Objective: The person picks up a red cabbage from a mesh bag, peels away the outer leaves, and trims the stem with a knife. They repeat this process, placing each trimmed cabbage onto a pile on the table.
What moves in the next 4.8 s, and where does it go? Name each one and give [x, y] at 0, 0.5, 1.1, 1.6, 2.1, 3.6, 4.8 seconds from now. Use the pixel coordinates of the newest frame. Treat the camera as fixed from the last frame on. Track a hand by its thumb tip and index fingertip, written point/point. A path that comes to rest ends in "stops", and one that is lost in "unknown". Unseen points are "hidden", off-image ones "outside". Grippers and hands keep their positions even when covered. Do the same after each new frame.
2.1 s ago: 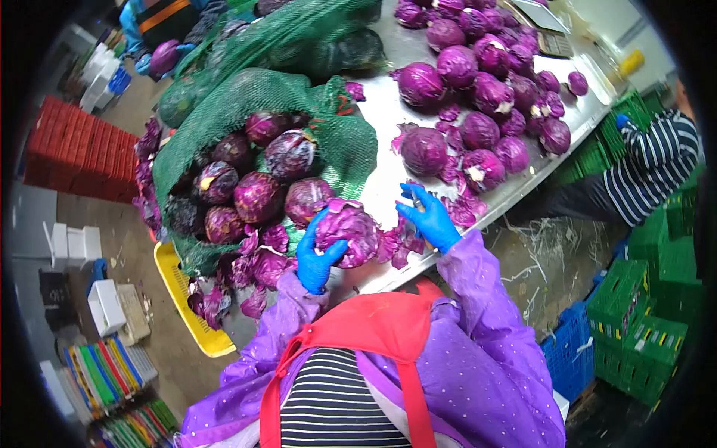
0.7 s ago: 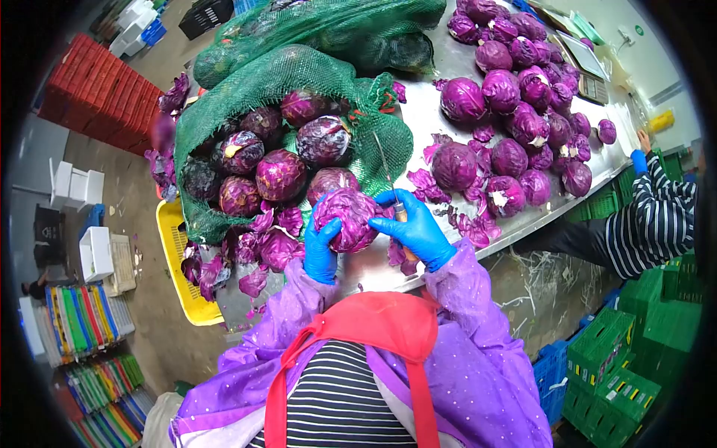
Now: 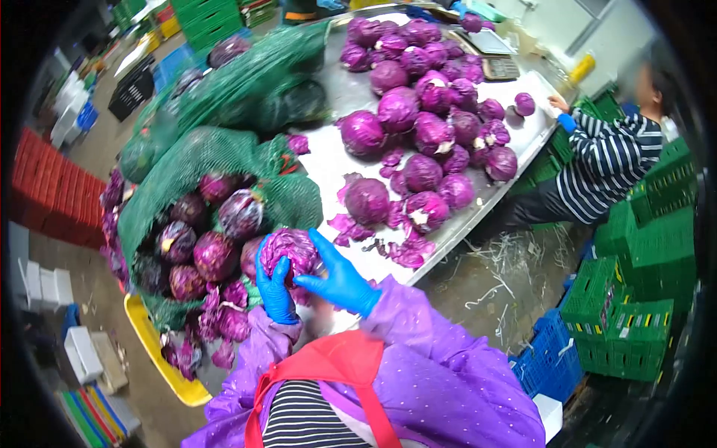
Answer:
red cabbage: [290, 258] [378, 192] [412, 85] [418, 67] [416, 66] hidden hidden
red cabbage: [253, 258] [253, 258] hidden hidden hidden [259, 273] [260, 298]
knife with wooden handle: [365, 225] [406, 201] [421, 208] [420, 254] [412, 256] [274, 266] [284, 299]
left hand: [283, 259]/[272, 241] [372, 195]/[353, 179] [403, 72]/[392, 69] [418, 65]/[407, 63] [330, 189]/[325, 177] [202, 352]/[192, 346] [274, 305]/[235, 293]
right hand: [301, 278]/[312, 234] [383, 215]/[398, 193] [408, 224]/[406, 218] [413, 258]/[403, 258] [404, 259]/[396, 266] [269, 275]/[266, 250] [290, 310]/[297, 303]

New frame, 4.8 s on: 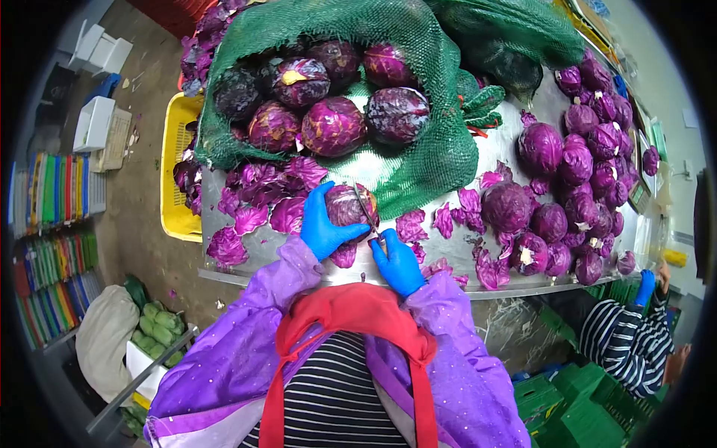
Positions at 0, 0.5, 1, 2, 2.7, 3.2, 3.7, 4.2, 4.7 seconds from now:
red cabbage: [350, 208] [348, 203] [323, 230] [334, 227] [334, 226] [340, 222] [347, 217] [349, 218] [338, 218]
knife with wooden handle: [374, 228] [376, 203] [348, 217] [345, 217] [360, 202] [387, 194] [393, 199] [391, 184] [388, 206]
left hand: [364, 230]/[328, 183] [359, 219]/[335, 177] [328, 232]/[302, 210] [345, 240]/[324, 202] [338, 234]/[311, 193] [348, 244]/[324, 194] [353, 240]/[332, 189] [353, 242]/[342, 186] [354, 240]/[316, 196]
right hand: [373, 244]/[383, 242] [379, 220]/[389, 211] [347, 235]/[355, 208] [351, 226]/[354, 198] [348, 218]/[352, 195] [375, 204]/[382, 183] [376, 207]/[389, 187] [389, 191]/[390, 182] [377, 224]/[388, 195]

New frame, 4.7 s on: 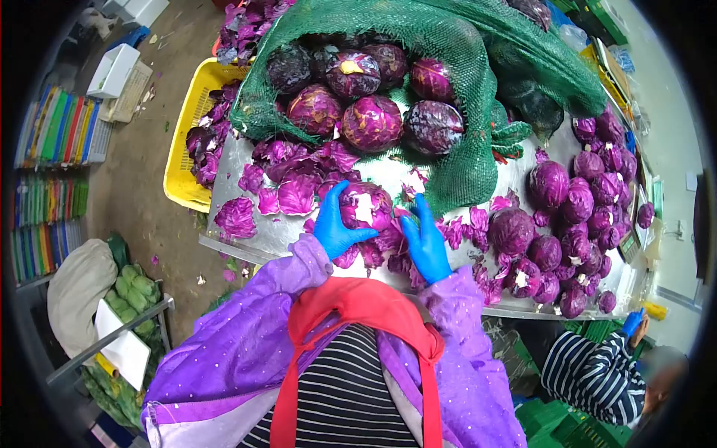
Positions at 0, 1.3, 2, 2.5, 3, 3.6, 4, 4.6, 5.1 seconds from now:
red cabbage: [364, 209] [370, 212] [370, 218] [384, 224] [361, 230] [353, 227] [380, 226] [384, 223] [365, 227]
knife with wooden handle: [413, 207] [411, 206] [420, 199] [425, 194] [398, 212] [401, 214] hidden hidden hidden
left hand: [375, 234]/[345, 184] [383, 233]/[360, 184] [373, 242]/[355, 191] [383, 246]/[384, 200] [365, 253]/[361, 210] [354, 250]/[328, 204] [387, 251]/[363, 199] [394, 245]/[374, 197] [366, 236]/[345, 202]
right hand: [401, 221]/[415, 197] [392, 209]/[402, 196] [374, 232]/[395, 195] [410, 197]/[415, 198] [373, 219]/[386, 207] [382, 222]/[386, 212] [391, 243]/[409, 215] [401, 218]/[411, 205] [417, 223]/[427, 205]

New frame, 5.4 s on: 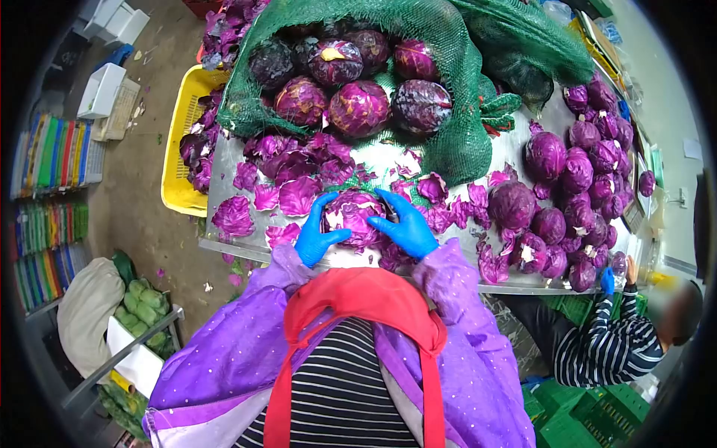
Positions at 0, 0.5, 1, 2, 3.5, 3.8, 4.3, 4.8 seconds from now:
red cabbage: [355, 218] [349, 219] [346, 219] [359, 198] hidden hidden hidden hidden
red cabbage: [360, 109] [360, 109] [360, 109] [360, 109] [360, 109] [372, 100] [354, 169] [354, 183]
knife with wooden handle: hidden hidden [375, 184] [402, 180] [401, 221] [407, 236] [424, 183] [399, 186]
left hand: [352, 234]/[337, 194] [357, 227]/[337, 193] [350, 228]/[331, 186] [363, 208]/[347, 163] [272, 121]/[262, 101] [390, 108]/[380, 88] [341, 180]/[308, 149] [360, 207]/[330, 157]
right hand: [373, 219]/[382, 192] [365, 215]/[366, 194] [359, 190]/[357, 183] [382, 188]/[386, 178] [382, 227]/[377, 231] [396, 239]/[386, 238] [411, 187]/[409, 178] [375, 199]/[379, 192]

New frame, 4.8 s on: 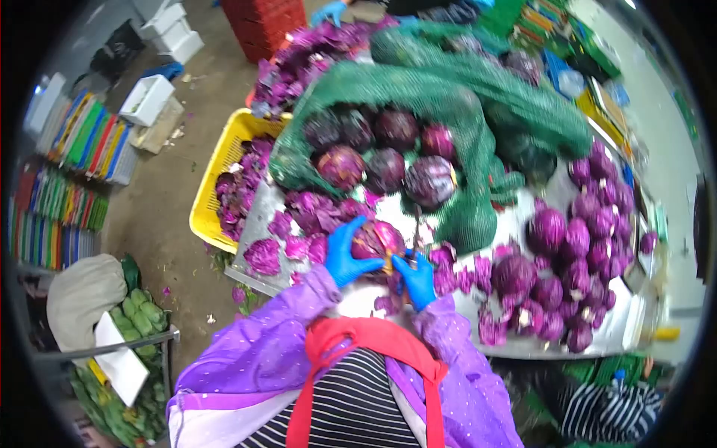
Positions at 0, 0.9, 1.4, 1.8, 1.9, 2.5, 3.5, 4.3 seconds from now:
red cabbage: [376, 245] [384, 254] [393, 246] [402, 248] [400, 248] [376, 253] [358, 265] [353, 267]
knife with wooden handle: [414, 251] [405, 271] [415, 264] [417, 261] [418, 259] [406, 262] [394, 252] [442, 244]
left hand: [381, 264]/[361, 219] [396, 267]/[367, 231] [410, 255]/[386, 222] [416, 256]/[396, 219] [415, 255]/[395, 219] [388, 262]/[367, 228] [368, 271]/[344, 238] [364, 282]/[336, 245]
right hand: [394, 259]/[398, 255] [402, 287]/[410, 284] [412, 278]/[419, 274] [409, 277]/[415, 271] [408, 276]/[416, 269] [400, 273]/[403, 247] [379, 255]/[386, 242] [421, 249]/[429, 239]

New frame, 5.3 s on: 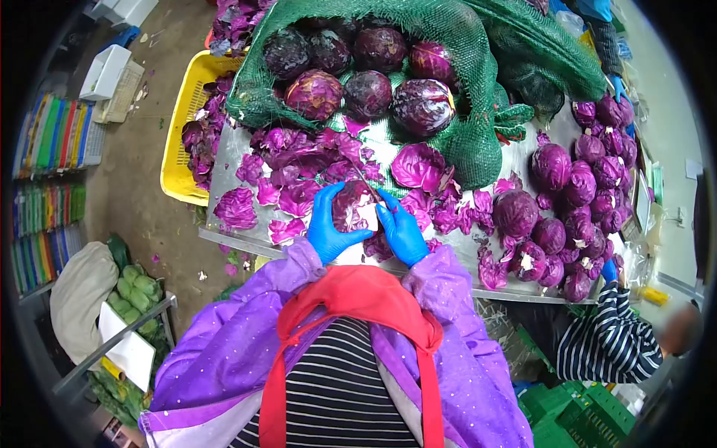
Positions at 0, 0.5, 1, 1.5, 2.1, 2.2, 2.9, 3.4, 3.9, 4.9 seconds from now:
red cabbage: [355, 209] [347, 206] [344, 201] [354, 191] [359, 184] [361, 181] [366, 183] [362, 186] [354, 190] [319, 183]
knife with wooden handle: [378, 198] [391, 205] [412, 205] [389, 178] [386, 177] [385, 171] [399, 182] [391, 177] [407, 164] [423, 176]
left hand: [369, 233]/[341, 185] [360, 223]/[327, 184] [355, 220]/[329, 177] [355, 207]/[335, 157] [373, 208]/[346, 155] [373, 204]/[349, 152] [374, 207]/[349, 152] [366, 213]/[356, 152] [348, 221]/[353, 161] [285, 167]/[312, 154]
right hand: [380, 206]/[382, 193] [372, 212]/[379, 205] [398, 218]/[399, 210] [374, 186]/[380, 175] [377, 182]/[382, 168] [379, 177]/[383, 164] [399, 185]/[401, 183] [380, 187]/[390, 162] [399, 170]/[400, 161] [394, 188]/[405, 159]

